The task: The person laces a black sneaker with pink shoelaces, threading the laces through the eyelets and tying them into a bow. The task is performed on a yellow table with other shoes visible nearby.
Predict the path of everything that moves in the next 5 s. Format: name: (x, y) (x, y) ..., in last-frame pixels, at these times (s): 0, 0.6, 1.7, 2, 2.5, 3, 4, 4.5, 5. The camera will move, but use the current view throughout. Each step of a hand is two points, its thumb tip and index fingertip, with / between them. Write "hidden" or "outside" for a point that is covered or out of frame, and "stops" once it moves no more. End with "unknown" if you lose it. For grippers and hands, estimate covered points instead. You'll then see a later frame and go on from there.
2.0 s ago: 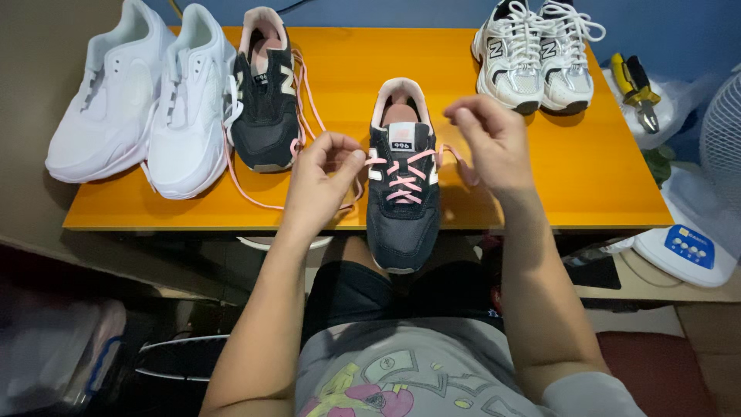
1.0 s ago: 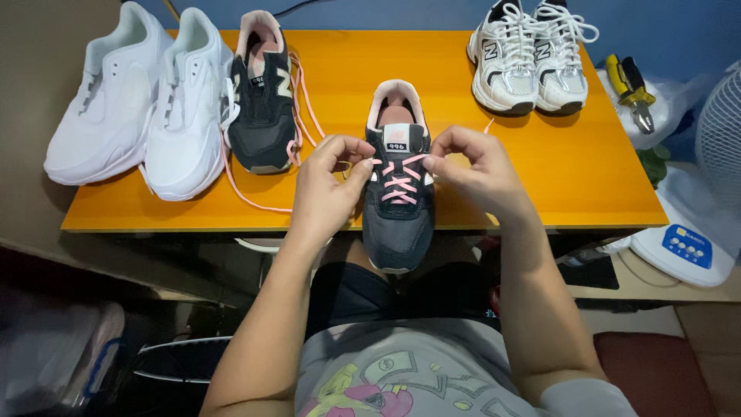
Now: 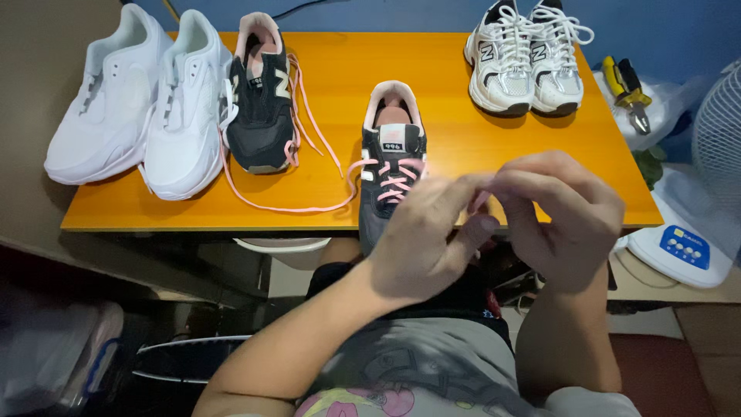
black sneaker with pink lining: (391, 171) (391, 171) (391, 171) (391, 171) (399, 187) (405, 188) stops
pink shoelace: (397, 177) (394, 172) (395, 172) (395, 172) (399, 185) (405, 181) (409, 190) stops
left hand: (488, 214)/(485, 188) (330, 164)/(339, 189) (419, 207)/(419, 205) (406, 204)/(410, 200) (401, 144)/(402, 135) (405, 161)/(396, 160) (401, 160)/(402, 159) (406, 161)/(401, 159) (408, 162)/(406, 161)
right hand: (510, 174)/(507, 170) (521, 147)/(523, 140) (427, 204)/(423, 194) (431, 194)/(434, 183) (415, 164)/(425, 161) (416, 161)/(423, 165) (430, 164)/(427, 174) (427, 162)/(425, 172) (425, 171)/(425, 170)

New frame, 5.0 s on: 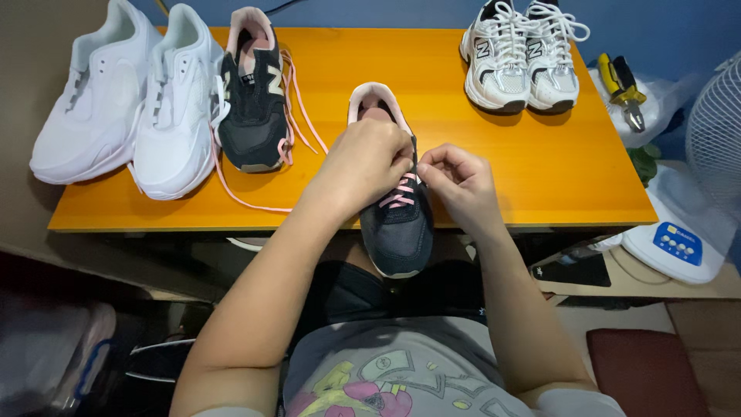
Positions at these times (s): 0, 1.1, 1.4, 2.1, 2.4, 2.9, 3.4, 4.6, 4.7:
black sneaker with pink lining: (399, 191) (396, 185) (393, 182) stops
pink shoelace: (402, 189) (399, 182) (395, 181) (393, 181) stops
left hand: (404, 159)/(402, 158) (394, 125)/(406, 122) (371, 131)/(374, 124) (389, 136)/(385, 135) (402, 130)/(383, 134) (402, 115)/(396, 126) (359, 130)/(353, 125) (202, 110)/(224, 138) (188, 111)/(209, 139)
right hand: (422, 169)/(422, 167) (443, 156)/(444, 165) (424, 157)/(427, 165) (442, 166)/(461, 124) (368, 230)/(430, 120) (362, 223)/(426, 121) (377, 216)/(420, 122) (570, 134)/(561, 155) (628, 134)/(613, 156)

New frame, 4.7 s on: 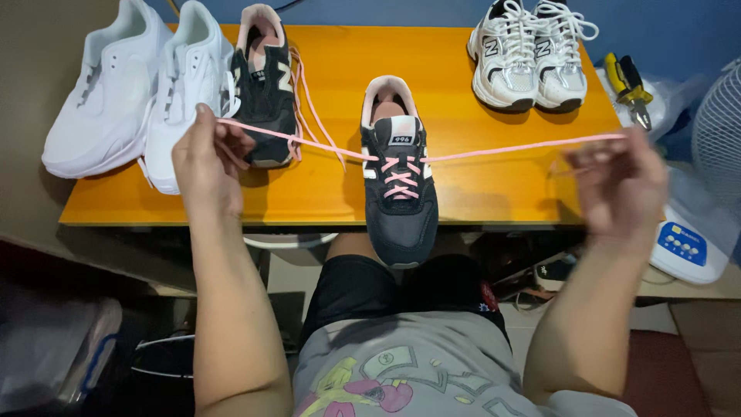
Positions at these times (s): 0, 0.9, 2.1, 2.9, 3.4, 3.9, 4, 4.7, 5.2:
left hand: (199, 107)/(220, 135) (252, 121)/(232, 105) (374, 162)/(384, 127) (377, 171)/(384, 126) (366, 145)/(360, 138) (334, 119)/(336, 127) (333, 118)/(333, 127) (322, 116)/(325, 122) (215, 100)/(224, 105)
right hand: (636, 131)/(621, 153) (664, 148)/(663, 132) (397, 147)/(395, 145) (393, 159)/(392, 159) (388, 151)/(383, 144) (419, 131)/(404, 104) (415, 131)/(404, 115) (399, 162)/(407, 166) (443, 130)/(438, 146)

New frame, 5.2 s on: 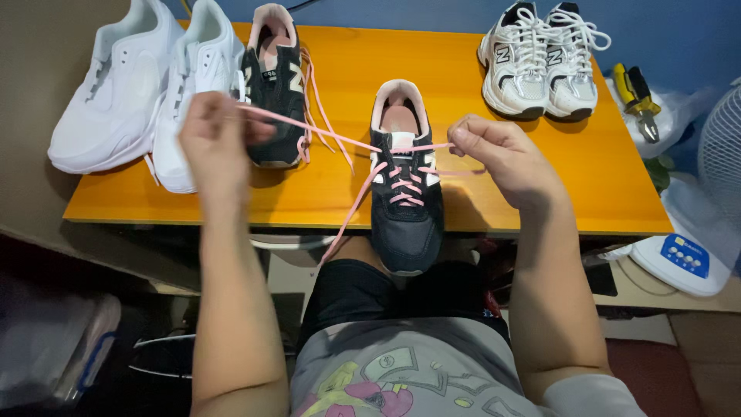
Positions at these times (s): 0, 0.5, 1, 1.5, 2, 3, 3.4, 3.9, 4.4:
left hand: (227, 98)/(235, 103) (113, 124)/(97, 118) (378, 146)/(365, 151) (342, 130)/(359, 147) (311, 121)/(335, 134) (327, 150)/(335, 166) (61, 144)/(94, 163) outside/(7, 181) outside
right hand: (456, 136)/(450, 152) (422, 150)/(416, 154) (412, 151)/(410, 157) (410, 153)/(410, 159) (416, 144)/(408, 144) (392, 160)/(397, 155) (408, 145)/(410, 143) (398, 151)/(401, 149) (405, 153)/(407, 151)

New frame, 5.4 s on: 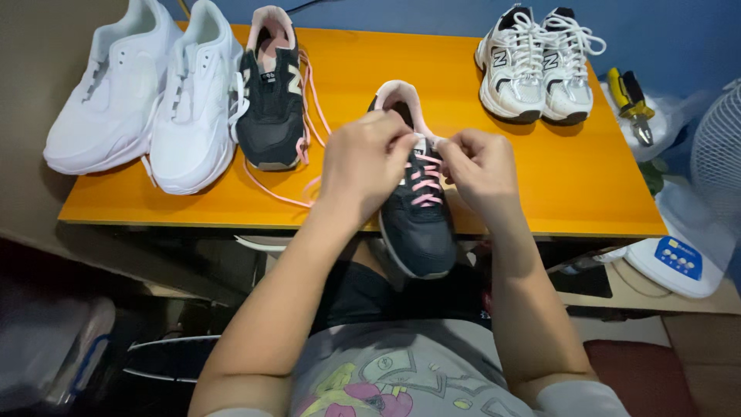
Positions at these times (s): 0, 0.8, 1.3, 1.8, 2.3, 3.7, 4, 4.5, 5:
pink shoelace: (425, 181) (438, 189) (436, 187) (434, 189) (418, 183) (414, 175) stops
left hand: (417, 137)/(409, 134) (436, 157)/(423, 160) (436, 156)/(421, 160) (435, 156)/(422, 160) (428, 151)/(421, 150) (400, 156)/(404, 143) (404, 164)/(407, 148) (407, 166)/(410, 150) (406, 126)/(403, 114)
right hand: (444, 142)/(443, 157) (461, 151)/(452, 158) (459, 148)/(451, 157) (455, 149)/(448, 157) (444, 155)/(440, 153) (444, 161)/(450, 154) (455, 156)/(460, 155) (444, 158)/(449, 158) (459, 147)/(461, 141)

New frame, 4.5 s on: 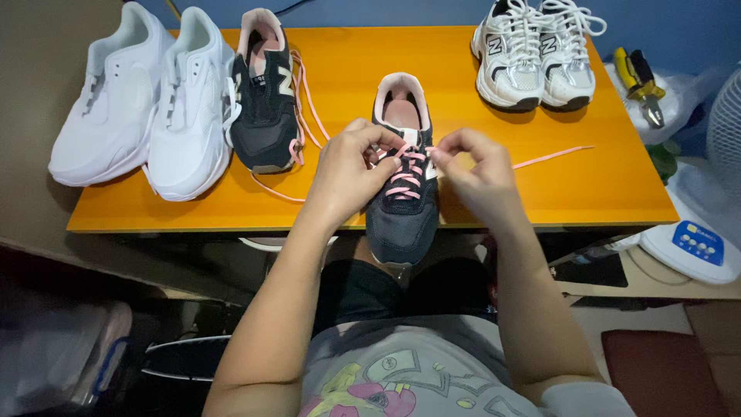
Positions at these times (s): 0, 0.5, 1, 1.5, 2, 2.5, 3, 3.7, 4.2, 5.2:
black sneaker with pink lining: (403, 175) (403, 175) (398, 179) (394, 186) (311, 198) (223, 193) (224, 185) (233, 179) stops
pink shoelace: (405, 173) (404, 172) (399, 183) (399, 183) (323, 194) (234, 199) (242, 192) (251, 186) (251, 188) (273, 177)
left hand: (396, 164)/(398, 147) (392, 123)/(390, 112) (373, 117)/(375, 123) (383, 132)/(378, 137) (282, 137)/(261, 143) (190, 157)/(184, 166) (197, 148)/(191, 162) (204, 188)/(195, 202) (194, 193)/(205, 204) (178, 196)/(170, 193)
right hand: (434, 153)/(441, 153) (449, 141)/(451, 135) (425, 143)/(420, 142) (415, 143)/(413, 134) (332, 201)/(336, 116) (251, 216)/(236, 126) (260, 168)/(249, 144) (265, 139)/(261, 138) (269, 135)/(264, 140) (544, 46)/(531, 40)

